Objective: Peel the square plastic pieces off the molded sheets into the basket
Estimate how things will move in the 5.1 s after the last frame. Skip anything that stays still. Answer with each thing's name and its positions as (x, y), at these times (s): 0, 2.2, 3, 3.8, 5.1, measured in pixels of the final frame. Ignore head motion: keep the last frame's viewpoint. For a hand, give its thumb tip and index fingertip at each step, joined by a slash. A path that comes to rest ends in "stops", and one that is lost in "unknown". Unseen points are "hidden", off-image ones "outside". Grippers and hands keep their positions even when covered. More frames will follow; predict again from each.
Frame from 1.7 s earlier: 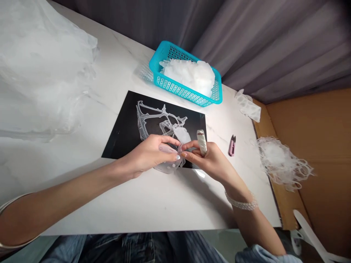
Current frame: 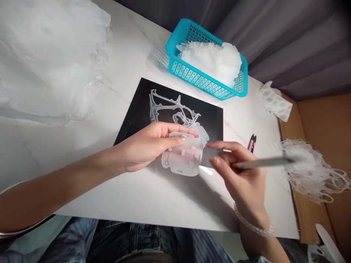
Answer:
white craft knife: (262, 163) outside (193, 89) hidden (258, 118)
translucent molded sheet of squares: hidden hidden outside hidden (162, 142)
right hand: (208, 158)/(206, 149) outside (181, 102)/(186, 110) unknown

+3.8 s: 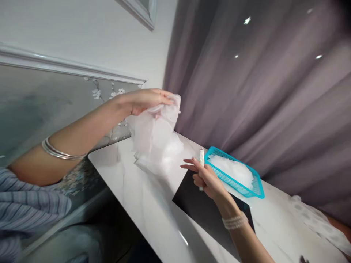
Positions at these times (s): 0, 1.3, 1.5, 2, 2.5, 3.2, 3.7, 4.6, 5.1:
white craft knife: (201, 161) (270, 215) (269, 214) (253, 217) (251, 222) (226, 223) (224, 221) (307, 237) (261, 238)
square translucent plastic piece: hidden (232, 202) (233, 202) (230, 200) (230, 200) (230, 200) (230, 200) (252, 205) (231, 209)
square translucent plastic piece: hidden (242, 230) (243, 232) hidden hidden hidden hidden (252, 231) (252, 231)
square translucent plastic piece: hidden (219, 225) (220, 230) (223, 234) stops
right hand: (192, 157)/(186, 161) (276, 203)/(250, 203) (246, 197)/(244, 204) (230, 202)/(227, 203) (229, 204)/(225, 204) (225, 209)/(219, 199) (225, 210)/(217, 196) (274, 215)/(266, 209) (239, 206)/(253, 223)

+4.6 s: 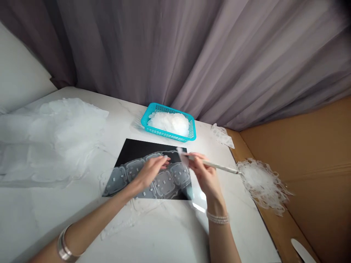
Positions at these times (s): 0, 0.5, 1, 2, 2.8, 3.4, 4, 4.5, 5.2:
white craft knife: (214, 166) (188, 179) (195, 168) (204, 178) (205, 182) (204, 177) (196, 179) (205, 161) (213, 180)
square translucent plastic piece: (183, 156) (168, 165) (160, 160) (171, 168) (178, 157) (165, 166) (165, 168) (193, 140) hidden
left hand: (165, 156)/(172, 159) (175, 166)/(174, 167) (162, 151)/(161, 149) (166, 161)/(170, 158) (164, 157)/(169, 153) (163, 161)/(171, 155) (162, 157)/(172, 155) (163, 158)/(165, 152) (169, 186)/(177, 181)
right hand: (197, 159)/(192, 155) (173, 163)/(184, 169) (193, 155)/(197, 164) (181, 163)/(194, 170) (185, 161)/(197, 172) (185, 161)/(194, 171) (174, 167)/(187, 174) (199, 140)/(203, 151) (200, 165)/(195, 158)

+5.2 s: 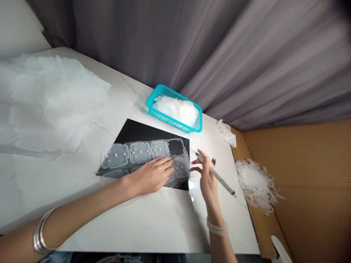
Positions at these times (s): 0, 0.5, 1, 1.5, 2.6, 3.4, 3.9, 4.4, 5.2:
white craft knife: (216, 175) (199, 180) (194, 196) (176, 200) (237, 208) (202, 183) (208, 193) stops
square translucent plastic piece: (180, 168) (181, 165) (181, 165) (181, 165) (165, 178) (165, 166) (167, 166) (179, 155) (165, 167)
left hand: (169, 174)/(177, 170) (167, 183)/(175, 173) (166, 183)/(175, 175) (166, 182)/(174, 174) (175, 164)/(181, 172) (171, 158)/(173, 157) (169, 157)/(176, 154) (162, 148)/(170, 156) (162, 155)/(175, 156)
right hand: (205, 158)/(199, 150) (181, 171)/(177, 169) (180, 178)/(174, 173) (175, 179)/(170, 167) (203, 178)/(195, 181) (198, 162)/(204, 174) (179, 163)/(192, 174) (184, 162)/(195, 176) (180, 164)/(193, 175)

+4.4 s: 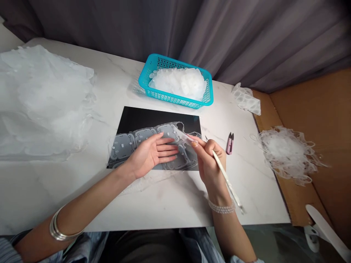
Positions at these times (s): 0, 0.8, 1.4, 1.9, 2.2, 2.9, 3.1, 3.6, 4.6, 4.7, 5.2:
white craft knife: (226, 178) (228, 175) (228, 173) (223, 169) (211, 97) (219, 163) (217, 153) (233, 154) (189, 153) (188, 155) (182, 170)
square translucent plastic piece: (185, 137) (172, 152) (174, 154) (174, 154) (214, 66) hidden hidden hidden hidden hidden hidden
square translucent plastic piece: (175, 160) (175, 160) (175, 160) (175, 160) (175, 160) (172, 160) (173, 160) (174, 146) (171, 143) stops
left hand: (165, 133)/(177, 139) (166, 140)/(181, 139) (165, 141)/(183, 141) (166, 139)/(175, 135) (161, 131)/(168, 128) (165, 144)/(173, 136) (164, 143)/(172, 133) (165, 139)/(174, 126) (161, 167)/(171, 157) (161, 167)/(171, 157) (161, 166)/(167, 153)
right hand: (192, 145)/(208, 158) (188, 147)/(206, 157) (189, 147)/(206, 157) (189, 142)/(206, 153) (216, 70)/(214, 83) (206, 140)/(198, 137) (204, 135)/(197, 132) (206, 131)/(197, 125) (169, 146)/(169, 150) (170, 149)/(170, 153) (170, 153)/(167, 155)

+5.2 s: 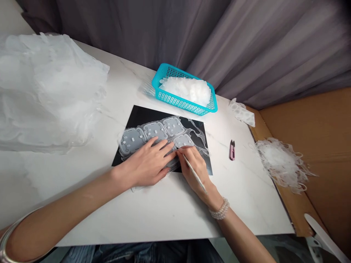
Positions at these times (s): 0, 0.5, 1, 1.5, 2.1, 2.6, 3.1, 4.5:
white craft knife: (193, 171) (188, 170) (278, 156) (213, 160) (205, 164) (230, 174) (232, 191) (253, 180)
translucent molded sheet of squares: (159, 145) (159, 145) (164, 144) (171, 143) stops
square translucent plastic piece: (184, 143) (190, 141) (224, 140) (183, 156) (179, 153) (184, 155) (184, 159) (209, 167)
left hand: (171, 167)/(175, 154) (167, 164)/(178, 151) (178, 154)/(182, 151) (190, 153)/(186, 160) (185, 146)/(183, 147) (189, 151)/(184, 151) (191, 154)/(185, 158) (195, 155)/(207, 152)
right hand: (181, 153)/(176, 155) (188, 149)/(181, 142) (244, 142)/(233, 139) (190, 141)/(205, 149) (197, 140)/(209, 151) (199, 147)/(212, 154) (198, 152)/(216, 165) (209, 160)/(234, 177)

